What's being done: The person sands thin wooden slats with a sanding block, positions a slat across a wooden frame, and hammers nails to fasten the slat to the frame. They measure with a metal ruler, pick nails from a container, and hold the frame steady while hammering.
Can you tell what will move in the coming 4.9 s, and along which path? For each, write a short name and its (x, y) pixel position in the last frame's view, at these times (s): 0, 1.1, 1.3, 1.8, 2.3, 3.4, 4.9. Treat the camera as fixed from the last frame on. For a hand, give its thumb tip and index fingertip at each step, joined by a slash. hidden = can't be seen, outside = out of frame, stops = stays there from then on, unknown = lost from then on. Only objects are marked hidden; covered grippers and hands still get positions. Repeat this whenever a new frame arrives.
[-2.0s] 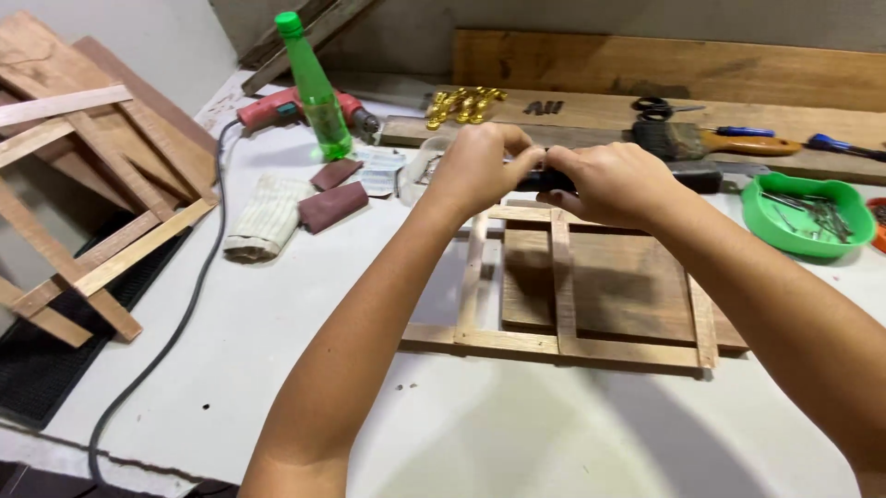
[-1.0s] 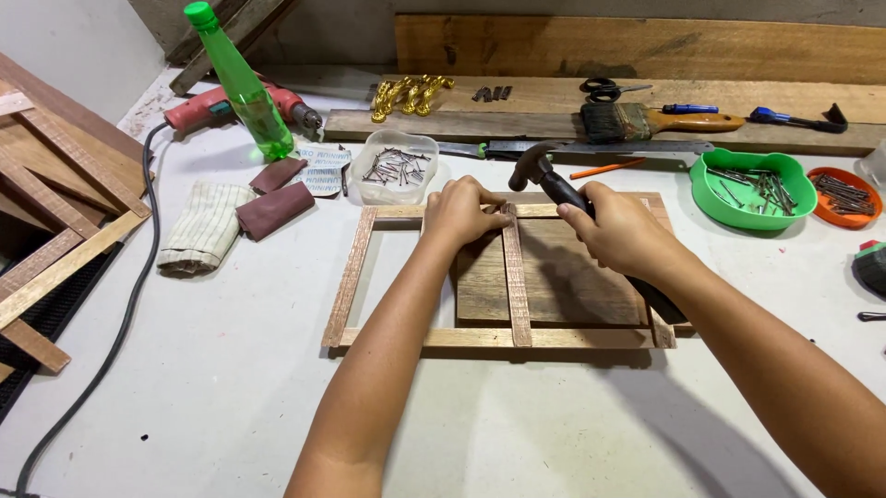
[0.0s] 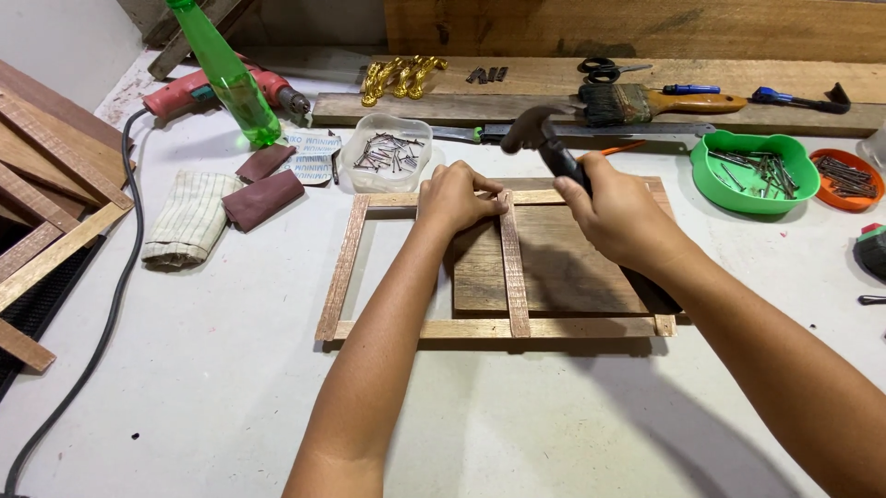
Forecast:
claw hammer with black handle: (579, 183) (563, 219) (567, 206) (553, 175) (493, 160) (505, 184) (499, 202)
ladder-shaped wooden slat frame: (496, 263) (495, 263) (494, 260) (499, 262) (454, 254) stops
left hand: (508, 215)/(498, 194) (508, 218)/(500, 195) (505, 213)/(497, 191) (484, 203)/(489, 186) (434, 199)/(433, 180) (453, 200)/(439, 190) (460, 210)/(443, 193)
right hand: (556, 186)/(574, 190) (546, 220)/(570, 225) (543, 209)/(567, 218) (549, 207)/(559, 180) (505, 183)/(504, 158) (480, 186)/(499, 177) (483, 209)/(501, 197)

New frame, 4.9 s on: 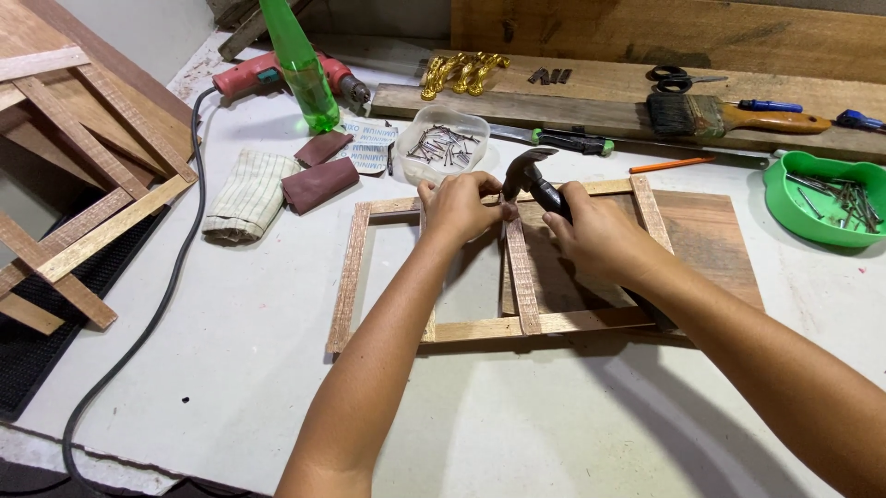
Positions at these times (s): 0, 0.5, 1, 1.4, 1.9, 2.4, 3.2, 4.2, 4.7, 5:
claw hammer with black handle: (562, 210) (611, 130) (566, 214) (570, 197) (566, 200) (557, 214) (560, 214) (369, 194) (271, 224) (280, 230)
left hand: (517, 214)/(500, 195) (520, 211)/(501, 192) (520, 216)/(499, 196) (516, 215)/(497, 193) (519, 216)/(498, 196) (518, 217)/(497, 196) (519, 215)/(498, 194) (308, 211)/(312, 204) (225, 253)/(234, 243) (237, 249)/(242, 241)
right hand: (545, 216)/(563, 206) (583, 125)/(604, 109) (546, 217)/(567, 209) (549, 199)/(569, 192) (548, 205)/(567, 200) (542, 221)/(560, 215) (546, 224)/(568, 213) (328, 220)/(337, 185) (254, 252)/(238, 229) (264, 254)/(236, 234)

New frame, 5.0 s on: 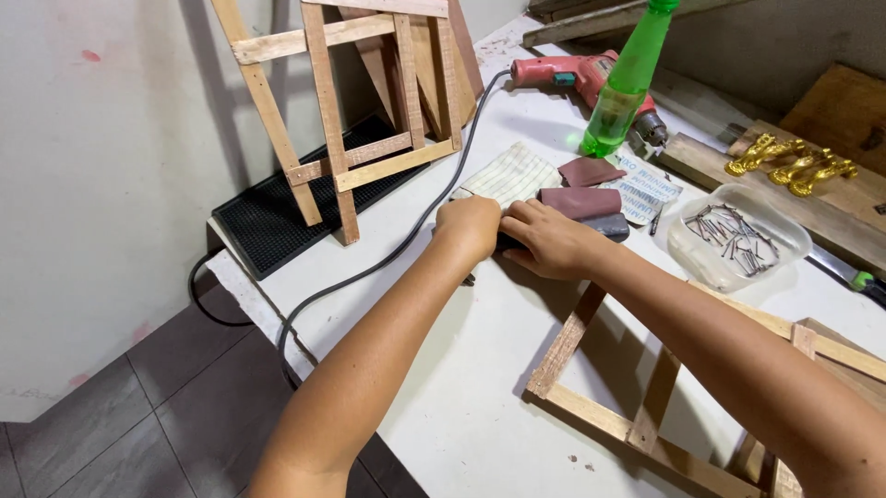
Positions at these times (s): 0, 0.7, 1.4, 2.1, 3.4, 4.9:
ladder-shaped wooden slat frame: (734, 408) (734, 408) (723, 391) (883, 342) outside outside
left hand: (479, 237)/(484, 230) (684, 318)/(693, 307) outside/(796, 492) outside outside outside
right hand: (510, 258)/(497, 228) (726, 358)/(722, 325) outside outside outside outside

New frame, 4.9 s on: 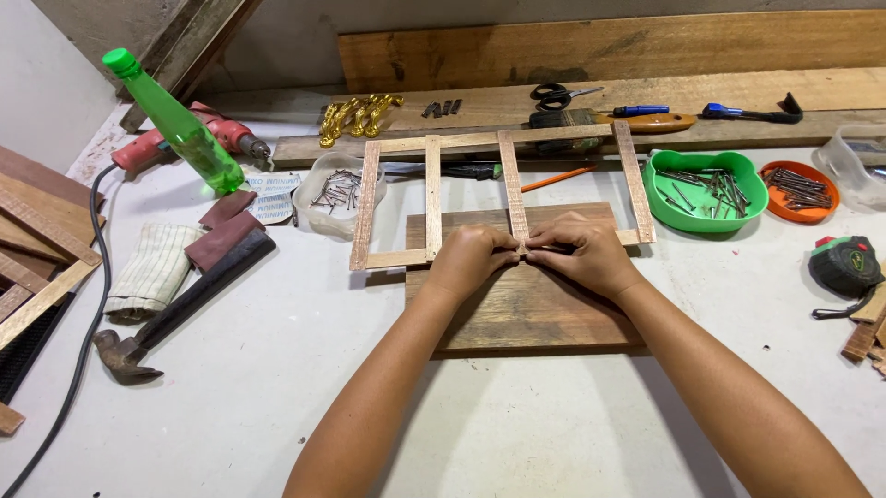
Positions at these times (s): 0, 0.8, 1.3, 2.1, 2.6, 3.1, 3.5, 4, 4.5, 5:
small metal nail: hidden hidden hidden hidden hidden hidden hidden hidden (812, 177) (695, 196)
left hand: (519, 259)/(517, 244) (519, 259)/(512, 251) (527, 268)/(513, 251) (804, 166)/(803, 167) (771, 171)/(773, 165) (778, 168)/(790, 168) (782, 179)/(784, 169) (779, 175)/(770, 172) (801, 182)/(797, 176) (700, 208)/(688, 203)
right hand: (531, 259)/(530, 244) (530, 261)/(530, 248) (539, 259)/(540, 238) (854, 175)/(849, 164) (825, 189)/(812, 184) (827, 179)/(815, 171) (808, 188)/(805, 186) (812, 188)/(812, 182) (827, 178)/(812, 174) (698, 196)/(690, 195)

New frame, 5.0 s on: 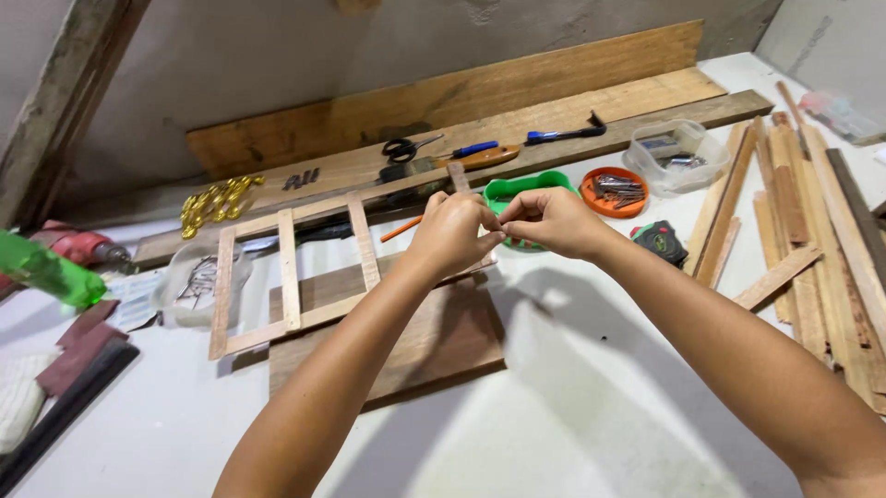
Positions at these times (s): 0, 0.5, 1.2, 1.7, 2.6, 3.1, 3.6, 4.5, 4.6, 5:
claw hammer with black handle: (55, 419) (55, 419) (55, 419) (55, 419) (55, 419) (55, 419) (55, 419) (55, 419) (30, 410) (47, 407)
ladder-shaped wooden slat frame: (349, 252) (373, 245) (380, 236) (387, 235) (397, 232) (402, 233) (398, 227) stops
small metal nail: (500, 227) (378, 289) (374, 291) (375, 291) (377, 292) (378, 296) hidden hidden hidden hidden
left hand: (501, 239)/(494, 235) (368, 303)/(367, 281) (376, 307)/(371, 282) (375, 303)/(374, 286) (382, 305)/(377, 292) (379, 306)/(377, 294) (274, 299)/(261, 278) outside outside outside
right hand: (505, 225)/(502, 225) (384, 284)/(384, 280) (380, 286)/(377, 280) (381, 289)/(377, 282) (376, 294)/(378, 286) (379, 302)/(378, 290) (284, 296)/(265, 269) outside outside outside

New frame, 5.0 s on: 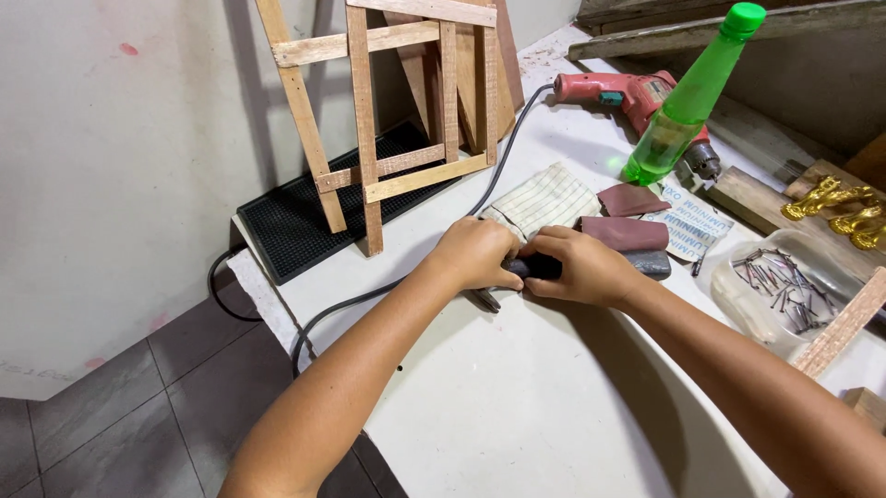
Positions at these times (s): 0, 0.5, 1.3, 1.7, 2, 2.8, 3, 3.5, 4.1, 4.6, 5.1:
claw hammer with black handle: (551, 266) (612, 278) outside outside outside outside outside outside outside outside outside
ladder-shaped wooden slat frame: (872, 387) (872, 387) (872, 387) (872, 387) (872, 387) outside outside outside outside outside (875, 310)
left hand: (516, 288)/(505, 264) (565, 301)/(549, 276) outside outside outside outside outside outside outside outside outside
right hand: (531, 288)/(523, 258) (588, 308)/(580, 271) outside outside outside outside outside outside outside outside outside

